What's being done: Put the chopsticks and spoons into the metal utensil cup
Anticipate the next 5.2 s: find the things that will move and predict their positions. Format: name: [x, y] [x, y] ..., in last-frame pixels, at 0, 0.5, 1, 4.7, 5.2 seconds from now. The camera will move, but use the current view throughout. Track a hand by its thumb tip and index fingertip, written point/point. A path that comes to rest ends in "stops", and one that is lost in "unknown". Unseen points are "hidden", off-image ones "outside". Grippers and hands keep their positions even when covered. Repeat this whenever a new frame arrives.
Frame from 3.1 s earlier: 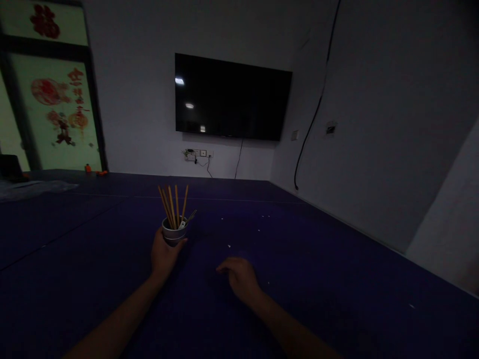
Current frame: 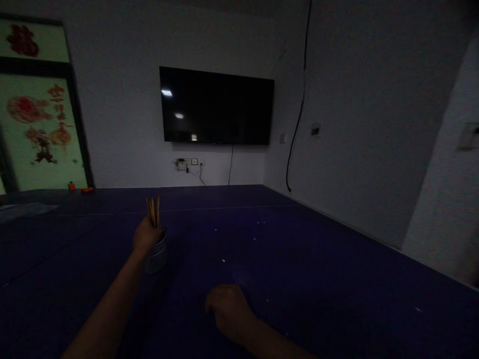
bunch of wooden chopsticks: [154, 217] [147, 216] [138, 215] [71, 304] [71, 304]

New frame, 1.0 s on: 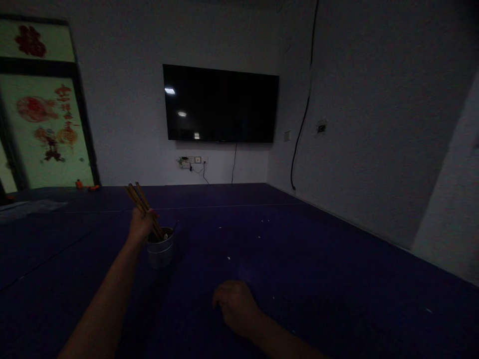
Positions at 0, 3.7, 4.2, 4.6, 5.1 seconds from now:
bunch of wooden chopsticks: [146, 211] [84, 296] stops
left hand: [154, 209]/[153, 212] [149, 233]/[153, 214] [159, 249]/[168, 240] [165, 244]/[167, 245] [165, 240]/[167, 244]

